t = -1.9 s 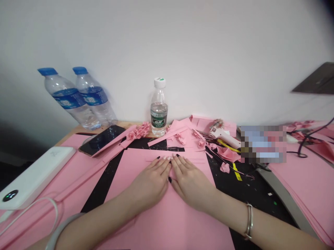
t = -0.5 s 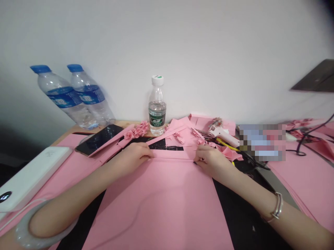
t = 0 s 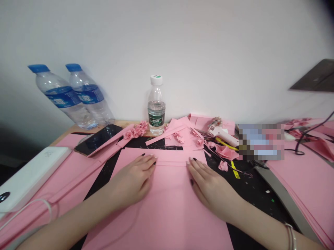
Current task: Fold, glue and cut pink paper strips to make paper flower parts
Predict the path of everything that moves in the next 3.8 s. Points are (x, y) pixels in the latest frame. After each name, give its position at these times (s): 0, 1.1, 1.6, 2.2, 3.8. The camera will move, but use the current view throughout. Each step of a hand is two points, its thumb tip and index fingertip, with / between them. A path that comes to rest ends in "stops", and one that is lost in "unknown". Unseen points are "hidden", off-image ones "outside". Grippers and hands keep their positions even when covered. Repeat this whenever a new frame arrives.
left hand: (149, 175)/(160, 166) (149, 159)/(150, 167) (155, 159)/(161, 165) (153, 174)/(161, 171) (140, 169)/(150, 173)
right hand: (195, 178)/(186, 164) (199, 161)/(196, 163) (197, 158)/(195, 162) (203, 169)/(193, 168) (201, 166)/(198, 173)

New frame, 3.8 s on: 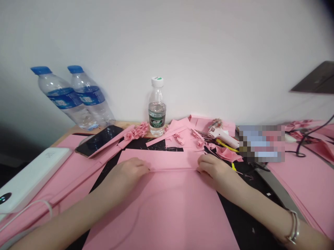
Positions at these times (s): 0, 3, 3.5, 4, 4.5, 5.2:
folded pink paper strip: (173, 169) (174, 164) (175, 164) (175, 163) (174, 169) (176, 169)
left hand: (140, 171)/(150, 175) (159, 174)/(163, 164) (150, 156)/(152, 165) (152, 157)/(156, 162) (147, 172)/(156, 174) (147, 176)/(158, 174)
right hand: (201, 168)/(199, 175) (193, 180)/(185, 164) (201, 163)/(200, 168) (201, 163)/(199, 165) (199, 174)/(195, 173) (209, 184)/(197, 174)

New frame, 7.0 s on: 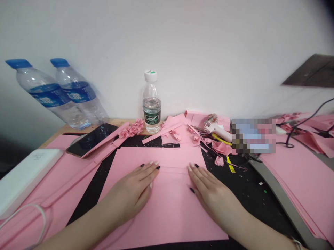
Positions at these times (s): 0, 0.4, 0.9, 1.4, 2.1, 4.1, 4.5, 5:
folded pink paper strip: (173, 170) (172, 169) (172, 169) (172, 170) (173, 169) (173, 159) stops
left hand: (150, 184)/(160, 170) (143, 169)/(147, 173) (145, 168)/(145, 168) (145, 170)/(148, 168) (144, 170)/(150, 174) (147, 160)/(155, 163) (164, 173)/(171, 160) (147, 166)/(152, 164)
right hand: (195, 184)/(187, 170) (202, 170)/(198, 176) (200, 171)/(196, 168) (199, 172)/(196, 169) (201, 174)/(195, 174) (197, 162)/(193, 162) (175, 179)/(173, 160) (200, 166)/(193, 164)

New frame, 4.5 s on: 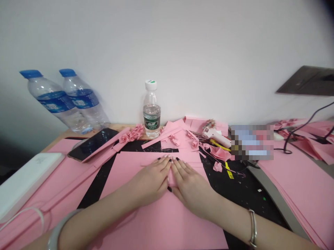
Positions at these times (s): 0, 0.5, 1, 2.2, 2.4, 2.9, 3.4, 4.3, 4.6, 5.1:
left hand: (163, 178)/(170, 164) (146, 170)/(151, 169) unknown
right hand: (173, 184)/(172, 165) (199, 171)/(192, 169) (196, 161)/(194, 164) (177, 193)/(174, 170) (190, 185)/(184, 169) (199, 168)/(195, 171) (195, 168)/(191, 173) (196, 185)/(190, 168) (200, 172)/(197, 175) (200, 166)/(192, 166)

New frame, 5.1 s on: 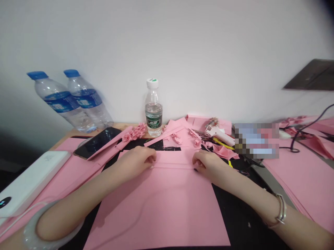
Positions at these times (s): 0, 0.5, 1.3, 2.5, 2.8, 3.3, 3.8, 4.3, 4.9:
folded pink paper strip: (174, 165) (174, 167) (173, 169) (175, 171) (175, 176) (174, 176) (173, 176) (173, 176) (170, 180)
left hand: (150, 162)/(154, 165) (148, 166)/(155, 174) (149, 187)/(158, 173) (147, 168)/(153, 177) (144, 183)/(156, 182) (152, 191)/(168, 178) (145, 182)/(151, 185) (149, 172)/(153, 171) (166, 174)/(156, 180)
right hand: (202, 165)/(195, 165) (202, 167)/(194, 172) (199, 186)/(189, 170) (202, 169)/(201, 178) (206, 187)/(193, 177) (190, 195)/(179, 176) (202, 178)/(200, 184) (197, 172)/(196, 176) (194, 161)/(197, 163)

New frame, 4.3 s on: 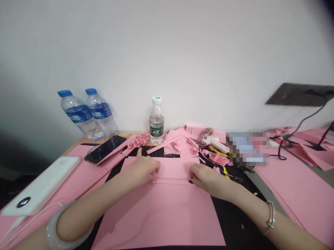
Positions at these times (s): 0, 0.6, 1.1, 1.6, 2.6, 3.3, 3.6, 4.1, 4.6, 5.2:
folded pink paper strip: (173, 181) (171, 183) (170, 160) (167, 161) (163, 155) (165, 156) (166, 161) (158, 153) (160, 158) (161, 161)
pale pink hot glue gun: (214, 142) (214, 142) (212, 140) (226, 134) (195, 152) (200, 149) (202, 147) (188, 165) stops
left hand: (151, 177)/(154, 176) (167, 177)/(158, 182) (164, 161)/(164, 168) (163, 164)/(163, 172) (160, 157)/(162, 162) (163, 161)/(163, 172) (163, 166)/(164, 175) (159, 153)/(162, 156) (163, 157)/(164, 160) (164, 158)/(167, 162)
right hand: (195, 177)/(194, 180) (191, 166)/(194, 168) (215, 143)/(215, 137) (216, 141)/(217, 139) (198, 159)/(194, 152) unknown

